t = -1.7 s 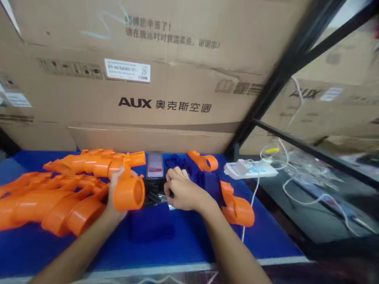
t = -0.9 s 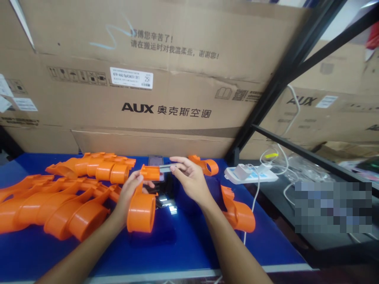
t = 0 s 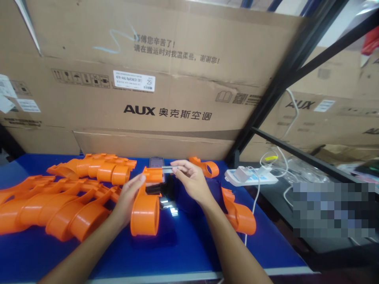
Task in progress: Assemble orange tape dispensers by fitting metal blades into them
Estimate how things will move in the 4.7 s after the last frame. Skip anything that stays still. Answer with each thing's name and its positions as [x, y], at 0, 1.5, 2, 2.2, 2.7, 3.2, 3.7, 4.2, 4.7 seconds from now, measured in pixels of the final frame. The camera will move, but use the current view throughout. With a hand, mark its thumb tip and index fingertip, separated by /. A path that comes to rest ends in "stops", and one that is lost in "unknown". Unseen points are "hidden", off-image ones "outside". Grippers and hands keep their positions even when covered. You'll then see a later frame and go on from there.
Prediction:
orange tape dispenser body: [146, 204] [147, 206] [133, 202] [133, 202] [149, 211] [143, 208] [136, 204] stops
metal blade: [168, 168] [155, 169] hidden hidden hidden hidden hidden hidden hidden
black plastic roller: hidden hidden hidden [164, 188] [156, 174] [151, 173] [147, 171] stops
left hand: [148, 175]/[155, 174] [149, 175]/[155, 173] [135, 171]/[131, 185] [136, 171]/[132, 185] [150, 180]/[151, 174] unknown
right hand: [172, 168]/[171, 165] [164, 177]/[159, 173] [160, 192]/[158, 186] [162, 187]/[163, 184] [165, 179]/[162, 174] [175, 170]/[174, 162] [178, 174]/[179, 175] [176, 173]/[180, 179] [174, 169]/[172, 167]

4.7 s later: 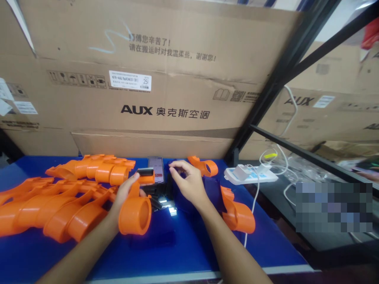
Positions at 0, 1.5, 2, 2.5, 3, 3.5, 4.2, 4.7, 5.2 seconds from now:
orange tape dispenser body: [136, 207] [144, 215] [146, 214] [146, 216] [147, 228] [144, 226] [142, 217] [137, 211] [132, 205]
black plastic roller: [146, 171] [141, 177] [142, 177] [141, 178] [148, 184] hidden hidden hidden hidden
small blue plastic cap: [172, 169] [152, 178] [151, 178] [151, 179] [156, 184] [155, 186] [145, 177] [134, 173] [124, 169]
left hand: [140, 173]/[141, 188] [149, 182]/[146, 176] [147, 181]/[146, 176] [148, 182]/[147, 178] [155, 188]/[150, 170] [154, 188]/[158, 176] [144, 177]/[153, 174] unknown
right hand: [172, 168]/[170, 167] [156, 184]/[151, 178] [156, 186]/[149, 181] [156, 187]/[149, 182] [159, 177]/[153, 167] [155, 182]/[158, 173] [167, 169]/[161, 165] [187, 181]/[183, 176] [186, 178]/[179, 176]

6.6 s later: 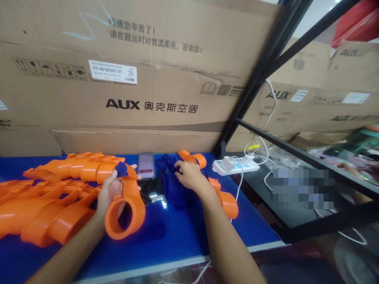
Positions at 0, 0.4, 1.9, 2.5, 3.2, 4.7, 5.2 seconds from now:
orange tape dispenser body: [126, 207] [127, 208] [128, 210] [146, 188] [139, 181] [134, 181] [145, 175]
small blue plastic cap: [121, 169] [123, 169] [123, 172] [127, 175] [129, 183] hidden hidden
dark blue plastic guard: [178, 171] [177, 171] [144, 178] [151, 171] [154, 173] [151, 175] [156, 158]
left hand: [119, 170]/[134, 164] [120, 169]/[135, 165] [122, 172]/[138, 167] [131, 177]/[127, 164] [132, 183]/[127, 161] [127, 179]/[126, 164] [146, 192]/[146, 172]
right hand: [178, 172]/[175, 167] [177, 173]/[175, 169] [142, 174]/[141, 169] [146, 177]/[144, 165] [148, 182]/[147, 160] [145, 187]/[148, 162] [159, 169]/[149, 163]

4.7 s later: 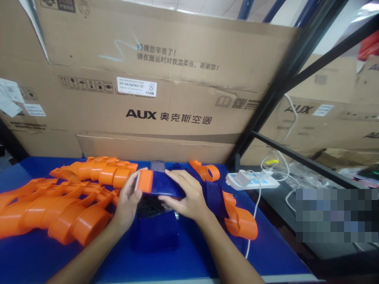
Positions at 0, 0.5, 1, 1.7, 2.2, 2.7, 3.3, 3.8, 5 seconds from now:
orange tape dispenser body: [153, 189] [163, 184] [137, 173] [139, 175] [141, 174] [146, 167] stops
orange tape dispenser body: [123, 175] [123, 175] [123, 175] [123, 175] [123, 175] [123, 175] [127, 171] [172, 180] [148, 185]
dark blue plastic guard: [166, 185] [171, 168] [140, 159] hidden hidden hidden hidden hidden hidden
left hand: [143, 186]/[141, 172] [161, 201]/[160, 181] [138, 173]/[139, 176] [140, 173]/[140, 177] [140, 176]/[139, 178] [132, 189]/[131, 174] [124, 180]/[128, 165] [164, 199]/[175, 174] [145, 166]/[152, 169]
right hand: [161, 196]/[165, 171] [174, 179]/[163, 171] [189, 167]/[175, 163] [197, 166]/[174, 166] [196, 164]/[175, 165] [197, 163]/[176, 165] [197, 163]/[176, 169] [179, 167]/[174, 161] [173, 215]/[171, 209]

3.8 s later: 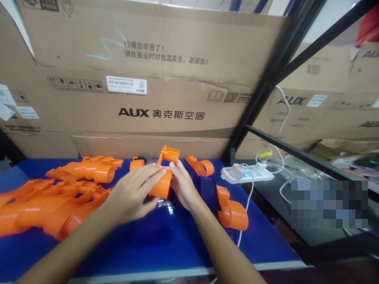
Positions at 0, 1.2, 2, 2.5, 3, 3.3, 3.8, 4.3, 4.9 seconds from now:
orange tape dispenser body: [162, 175] [140, 181] [142, 182] [142, 184] [143, 184] [143, 184] [145, 194] [145, 198] [143, 200]
metal blade: hidden hidden hidden hidden hidden [166, 185] [169, 164] [167, 167] [165, 170]
left hand: [155, 193]/[165, 169] [138, 163]/[145, 166] [139, 164]/[146, 166] [140, 165]/[147, 167] [141, 166]/[147, 168] [141, 166]/[147, 167] [144, 167]/[145, 169] [150, 170]/[151, 166] [150, 172]/[153, 165]
right hand: [170, 163]/[166, 158] [167, 210]/[165, 204] [165, 201]/[164, 202] [166, 213]/[165, 207] [167, 203]/[166, 205] [167, 187]/[166, 188] [168, 166]/[168, 160] [166, 169]/[165, 169] [166, 171]/[164, 176]

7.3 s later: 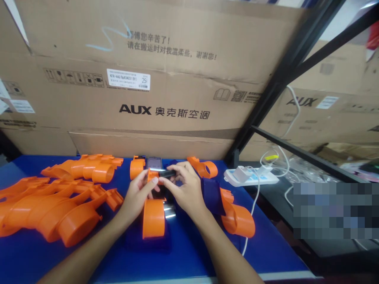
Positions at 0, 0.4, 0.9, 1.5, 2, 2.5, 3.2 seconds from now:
orange tape dispenser body: [153, 209] [154, 208] [147, 201] [148, 203] [148, 201] [149, 204] [146, 206]
black plastic roller: [167, 174] [157, 172] [150, 168] stops
small blue plastic cap: hidden hidden hidden hidden hidden [184, 169] [164, 175]
left hand: [157, 177]/[157, 174] [157, 176]/[156, 174] [149, 170]/[150, 176] [149, 170]/[149, 173] [149, 170]/[150, 173] [151, 172]/[151, 174] [148, 171]/[154, 184]
right hand: [162, 177]/[166, 170] [166, 175]/[164, 174] [173, 171]/[169, 164] [170, 177]/[175, 176] [172, 174]/[177, 176] [178, 166]/[178, 164] [168, 174]/[166, 174]

